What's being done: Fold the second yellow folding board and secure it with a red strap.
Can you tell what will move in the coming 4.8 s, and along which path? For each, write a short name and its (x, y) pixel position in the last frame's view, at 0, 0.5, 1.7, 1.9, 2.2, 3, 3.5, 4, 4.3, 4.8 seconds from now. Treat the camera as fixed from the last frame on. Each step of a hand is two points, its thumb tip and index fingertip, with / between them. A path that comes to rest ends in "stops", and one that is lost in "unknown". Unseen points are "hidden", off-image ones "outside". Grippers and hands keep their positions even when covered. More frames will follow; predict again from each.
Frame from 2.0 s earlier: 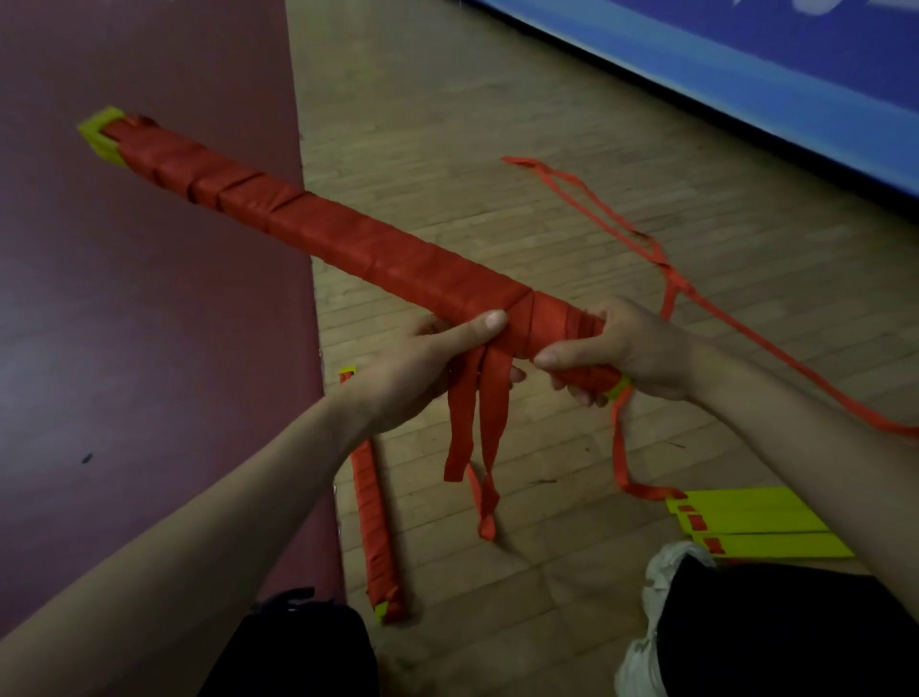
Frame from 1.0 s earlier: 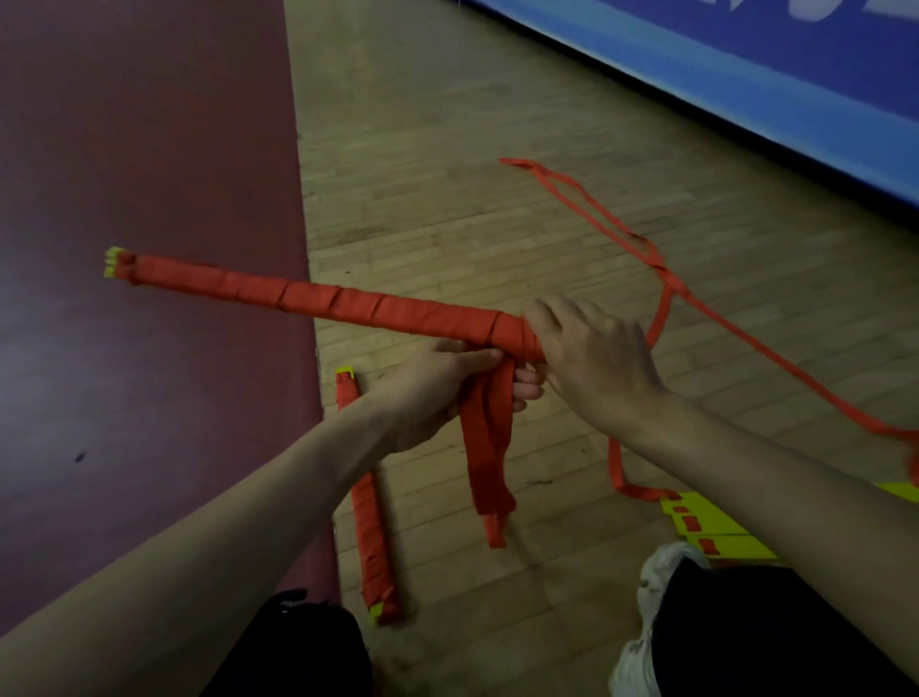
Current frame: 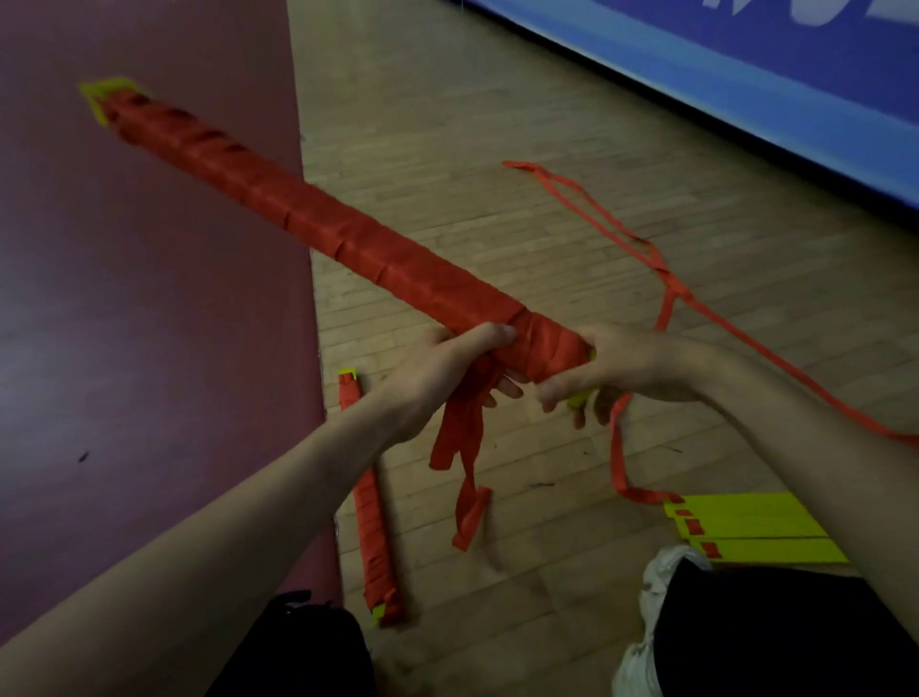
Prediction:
yellow folding board wrapped in red strap: (352, 240) (407, 244) (326, 288) (293, 265) (301, 249) (380, 289) (362, 404) (388, 410) (377, 417) (373, 421)
left hand: (508, 331)/(522, 362) (502, 366)/(514, 359) (511, 298)/(530, 317) (507, 301)/(522, 314) (532, 331)/(542, 345) (531, 368)/(504, 383) (511, 407)/(494, 378) (494, 375)/(490, 343) (472, 366)/(462, 343) (472, 362)/(458, 351)
right hand: (527, 407)/(527, 376) (540, 366)/(550, 367) (546, 318)/(536, 284) (533, 340)/(528, 282) (532, 281)/(515, 298) (513, 314)/(519, 312) (524, 370)/(515, 355) (558, 345)/(503, 336) (508, 380)/(492, 377) (511, 358)/(516, 370)

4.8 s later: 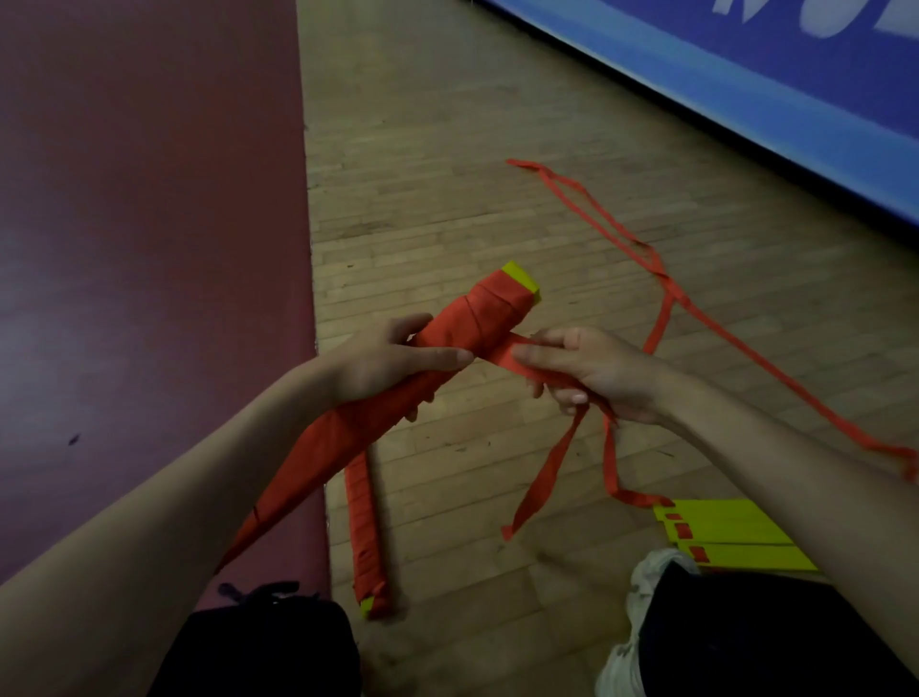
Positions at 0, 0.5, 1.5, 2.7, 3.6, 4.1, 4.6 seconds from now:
yellow folding board wrapped in red strap: (370, 414) (404, 387) (389, 429) (407, 393) (386, 433) (387, 431) (399, 416)
left hand: (471, 358)/(457, 347) (482, 360)/(453, 327) (470, 355)/(460, 395) (502, 369)/(465, 352) (480, 337)/(485, 366) (472, 334)/(484, 360) (490, 333)/(483, 331)
right hand: (511, 355)/(515, 368) (512, 287)/(505, 347) (513, 323)/(513, 360) (504, 299)/(525, 352) (496, 318)/(495, 365) (504, 358)/(491, 371) (509, 348)/(508, 368)

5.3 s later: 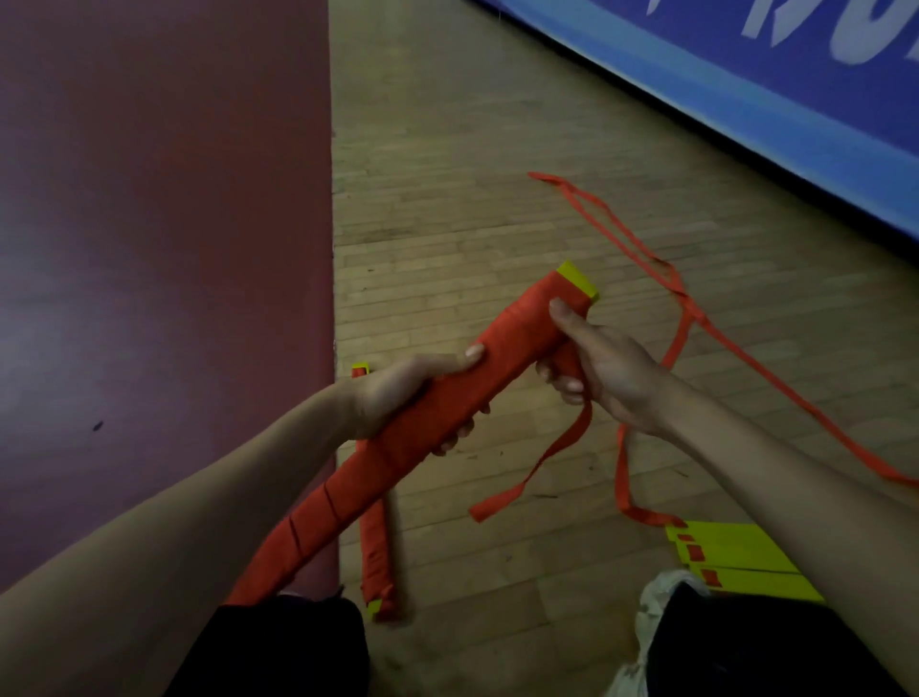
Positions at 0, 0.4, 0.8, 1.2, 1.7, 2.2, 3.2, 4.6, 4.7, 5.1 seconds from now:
yellow folding board wrapped in red strap: (416, 428) (418, 438) (433, 405) (428, 428) (422, 427) (443, 402) (426, 424) stops
left hand: (483, 354)/(483, 415) (506, 356)/(497, 387) (529, 380)/(485, 371) (492, 345)/(499, 402) (506, 363)/(488, 385) (524, 378)/(492, 368) (489, 360)/(482, 410) (477, 355)/(483, 435) (474, 357)/(478, 451) (490, 366)/(479, 417)
right hand: (549, 301)/(534, 354) (522, 330)/(517, 374) (530, 321)/(532, 364) (545, 311)/(538, 351) (536, 322)/(520, 377) (543, 308)/(529, 375) (535, 324)/(523, 394) (531, 319)/(553, 355) (535, 313)/(558, 350) (543, 322)/(531, 378)

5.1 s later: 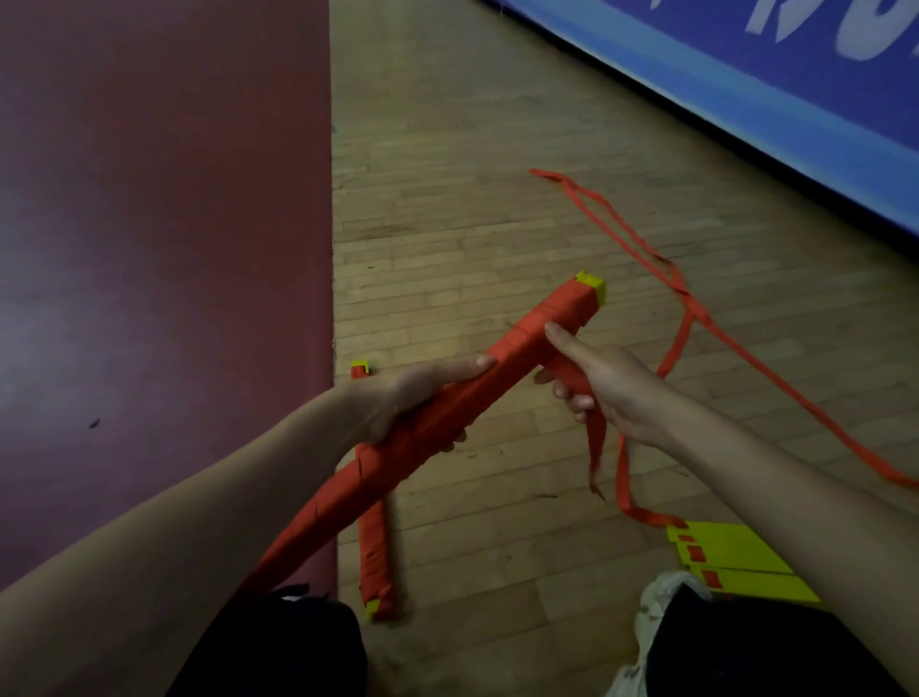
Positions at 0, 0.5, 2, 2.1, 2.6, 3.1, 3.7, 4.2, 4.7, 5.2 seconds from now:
yellow folding board wrapped in red strap: (425, 428) (446, 430) (457, 411) (449, 421) (439, 420) (445, 421) (446, 418) (450, 415) (463, 370) (461, 424)
left hand: (490, 365)/(479, 418) (525, 373)/(483, 405) (528, 379)/(504, 370) (525, 384)/(504, 394) (502, 368)/(491, 391) (512, 378)/(486, 363) (490, 346)/(506, 394) (511, 351)/(504, 375) (514, 298)/(506, 314) (463, 371)/(456, 371)
right hand: (544, 321)/(532, 378) (549, 326)/(537, 371) (539, 313)/(553, 354) (535, 311)/(550, 353) (539, 314)/(541, 356) (536, 337)/(529, 366) (534, 310)/(537, 336) (543, 328)/(529, 337) (540, 269)/(528, 273) (464, 332)/(458, 341)

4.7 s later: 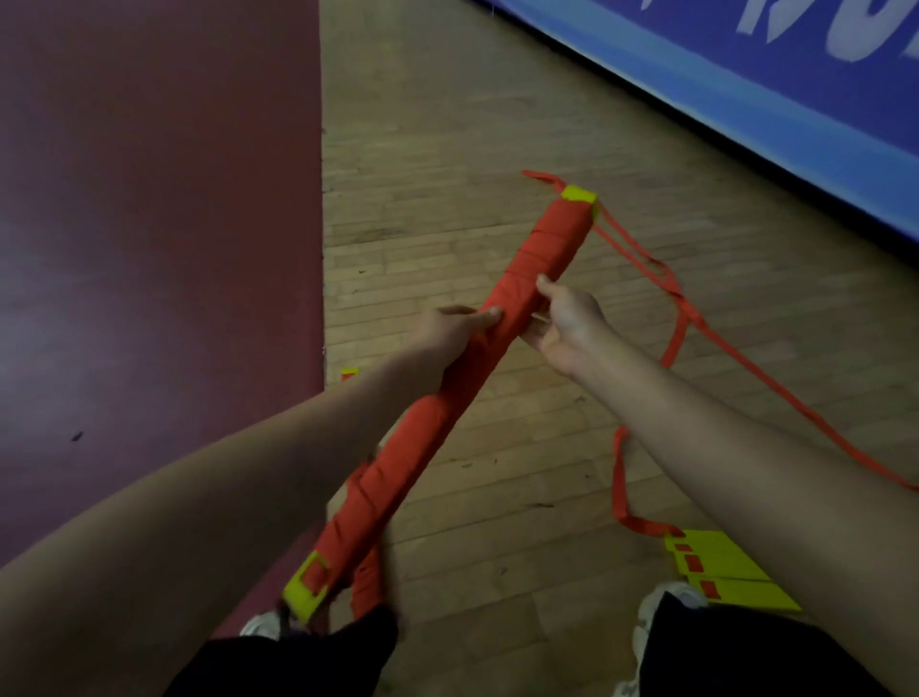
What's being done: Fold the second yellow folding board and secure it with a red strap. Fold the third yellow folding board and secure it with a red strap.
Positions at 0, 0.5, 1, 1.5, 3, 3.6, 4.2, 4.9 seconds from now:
yellow folding board wrapped in red strap: (452, 388) (450, 427) (401, 479) (397, 483) (438, 452) stops
yellow slatted folding board with long red straps: (729, 572) hidden hidden hidden (819, 595) (667, 527) (597, 495) (595, 473)
left hand: (506, 311)/(498, 327) (455, 381)/(448, 381) (404, 438)/(398, 440) (394, 456)/(383, 438) (645, 528)/(650, 518) (553, 457)/(555, 441) (532, 465)/(531, 435) (593, 460)/(595, 466)
right hand: (533, 280)/(520, 284) (456, 340)/(450, 350) (407, 404)/(410, 415) (401, 411)/(407, 412) (748, 605)/(748, 540) (596, 496)/(589, 490) (627, 537)/(629, 513) (620, 489)/(616, 489)

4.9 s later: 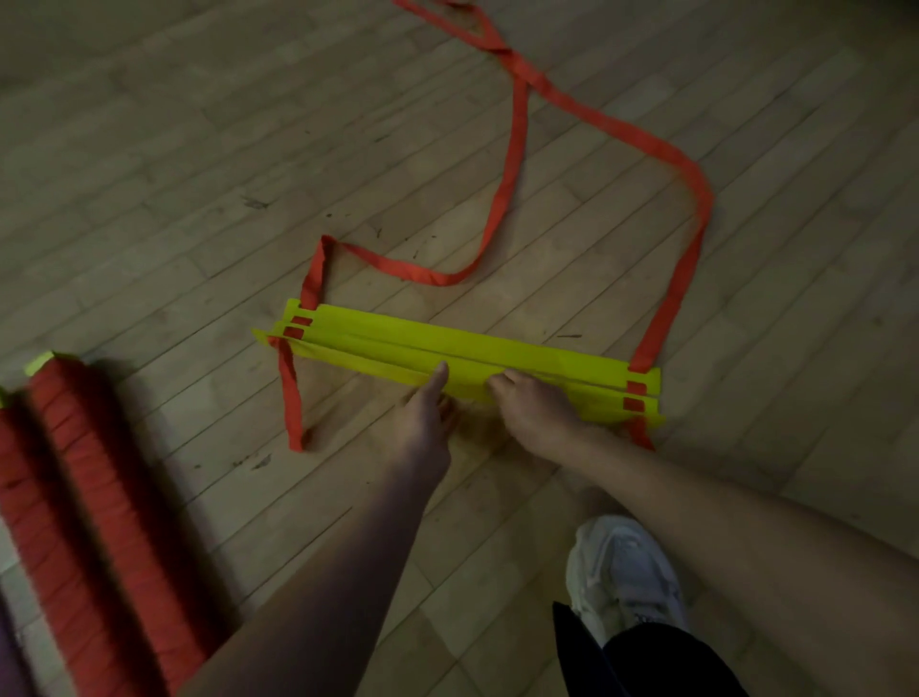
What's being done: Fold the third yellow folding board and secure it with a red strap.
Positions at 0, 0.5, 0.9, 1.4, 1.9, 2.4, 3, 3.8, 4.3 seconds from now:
yellow slatted folding board with long red straps: (467, 366) (446, 378) (444, 385) (434, 398) (437, 394) (398, 383) (356, 362) (403, 382) (444, 387)
left hand: (446, 369)/(450, 378) (433, 374)/(435, 376) (434, 376)/(446, 378) (417, 377)/(429, 372) (416, 364)/(443, 367) (400, 363)/(396, 357) (417, 347)/(393, 340) (437, 394)/(441, 386) (441, 413)/(467, 437)
right hand: (498, 389)/(494, 388) (475, 388)/(481, 381) (485, 404)/(487, 385) (471, 396)/(471, 383) (479, 394)/(476, 380) (476, 392)/(475, 383) (515, 359)/(508, 375) (457, 342)/(460, 351) (463, 246)/(455, 263)

